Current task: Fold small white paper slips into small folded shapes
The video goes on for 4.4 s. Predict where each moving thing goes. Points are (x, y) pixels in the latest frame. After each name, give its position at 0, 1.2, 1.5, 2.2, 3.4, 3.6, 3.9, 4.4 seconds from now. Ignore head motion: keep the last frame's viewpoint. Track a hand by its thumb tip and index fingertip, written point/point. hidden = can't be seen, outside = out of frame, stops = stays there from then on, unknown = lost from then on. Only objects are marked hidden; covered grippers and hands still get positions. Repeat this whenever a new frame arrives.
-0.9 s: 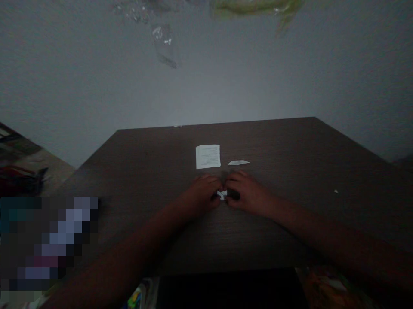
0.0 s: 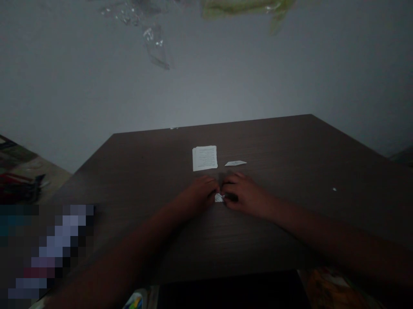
small folded white paper slip: (219, 197) (220, 200) (221, 198) (221, 192) (222, 187) (223, 190) (225, 193) (224, 199)
left hand: (211, 194)/(216, 197) (214, 202)/(214, 206) (212, 198)/(217, 198) (215, 197)/(216, 195) (219, 189)/(220, 192) (220, 188)/(219, 197) (222, 191)/(219, 200) (222, 196)/(218, 204)
right hand: (223, 199)/(218, 198) (223, 198)/(221, 198) (225, 193)/(222, 196) (222, 198)/(221, 193) (221, 188)/(222, 188) (219, 187)/(223, 190) (221, 190)/(225, 193) (220, 195)/(226, 199)

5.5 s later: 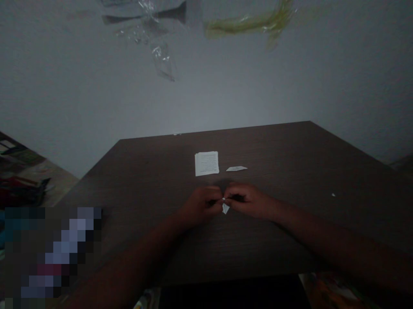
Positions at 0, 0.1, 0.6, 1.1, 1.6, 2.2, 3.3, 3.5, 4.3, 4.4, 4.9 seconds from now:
small folded white paper slip: (225, 206) (225, 203) (222, 196) (224, 202) (226, 211) (226, 207) (223, 195) (223, 188) (220, 185) (220, 186) (221, 189)
left hand: (224, 202)/(215, 211) (223, 199)/(214, 208) (225, 201)/(221, 207) (224, 198)/(215, 210) (228, 209)/(217, 217) (225, 203)/(213, 213) (220, 190)/(217, 199) (214, 185)/(211, 192) (209, 187)/(213, 188) (210, 189)/(216, 186) (214, 195)/(221, 193)
right hand: (219, 203)/(226, 208) (219, 203)/(229, 210) (220, 198)/(226, 204) (220, 202)/(228, 209) (222, 208)/(228, 213) (221, 203)/(226, 210) (222, 192)/(225, 199) (226, 186)/(227, 191) (228, 187)/(225, 190) (228, 188)/(224, 191) (225, 190)/(223, 194)

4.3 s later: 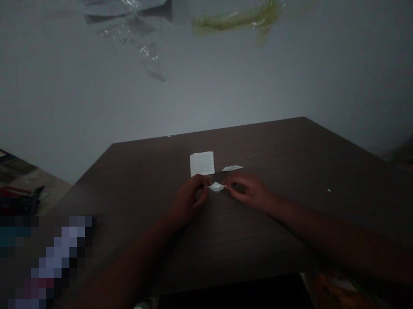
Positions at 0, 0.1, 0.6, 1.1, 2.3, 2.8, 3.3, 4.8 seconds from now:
small folded white paper slip: (217, 186) (217, 187) (218, 190) (220, 192) (217, 189) (217, 189) (217, 190) (220, 197)
left hand: (206, 189)/(209, 189) (206, 191)/(213, 188) (211, 197)/(218, 195) (213, 197)/(219, 196) (212, 194)/(215, 197) (213, 196)/(217, 200) (214, 195)/(217, 198) (216, 205)/(224, 203)
right hand: (224, 188)/(222, 191) (224, 189)/(221, 192) (222, 191)/(220, 195) (221, 195)/(219, 194) (221, 193)/(215, 194) (219, 196)/(216, 198) (218, 195)/(215, 197) (223, 190)/(221, 192)

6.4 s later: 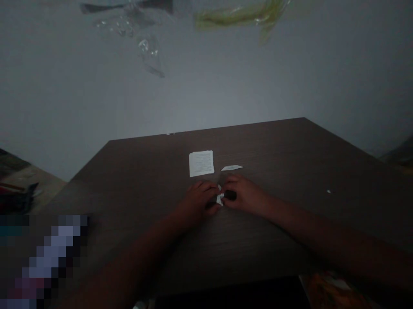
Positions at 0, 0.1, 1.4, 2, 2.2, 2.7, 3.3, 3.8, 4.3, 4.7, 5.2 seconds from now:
right hand: (221, 200)/(218, 197) (221, 197)/(219, 196) (223, 194)/(224, 193) (222, 192)/(225, 192) (223, 192)/(225, 192) (223, 189)/(223, 191) (225, 188)/(225, 193) (225, 183)/(225, 186) (228, 191)/(227, 194) (227, 192)/(225, 194) (229, 195)/(229, 199)

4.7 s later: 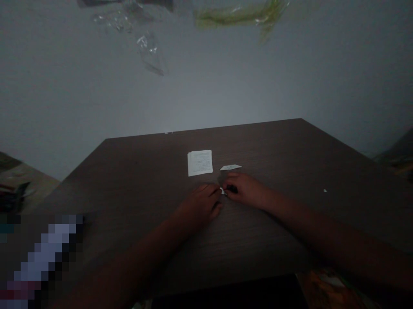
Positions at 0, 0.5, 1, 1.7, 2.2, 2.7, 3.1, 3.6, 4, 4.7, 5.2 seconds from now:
left hand: (219, 204)/(226, 195) (218, 205)/(225, 196) (217, 207)/(224, 195) (219, 207)/(225, 196) (217, 207)/(224, 196) (218, 209)/(223, 195) (218, 209)/(223, 195) (218, 209)/(224, 194) (219, 209)/(226, 193) (214, 211)/(227, 197) (212, 212)/(230, 204)
right hand: (226, 192)/(224, 194) (228, 195)/(228, 198) (231, 197)/(230, 201) (227, 191)/(228, 196) (231, 198)/(229, 203) (226, 192)/(226, 197) (225, 192)/(225, 197) (227, 195)/(228, 200) (227, 191)/(228, 196) (232, 192)/(228, 195) (233, 197)/(230, 203)

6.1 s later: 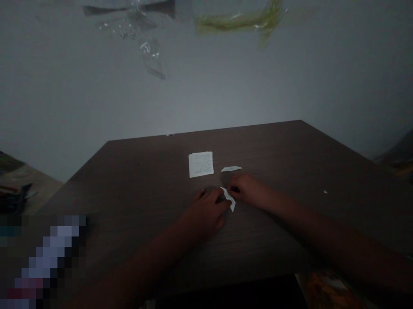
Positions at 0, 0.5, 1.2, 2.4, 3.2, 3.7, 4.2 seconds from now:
small folded white paper slip: (229, 198) (229, 197) (230, 198) (214, 193) (216, 189) stops
left hand: (217, 216)/(231, 204) (218, 217)/(231, 204) (218, 217)/(232, 205) (208, 203)/(213, 199) (214, 201)/(216, 198) (218, 202)/(215, 197) (218, 201)/(213, 195)
right hand: (230, 192)/(230, 197) (232, 199)/(233, 205) (228, 190)/(230, 196) (221, 197)/(219, 198) (212, 198)/(218, 195) stops

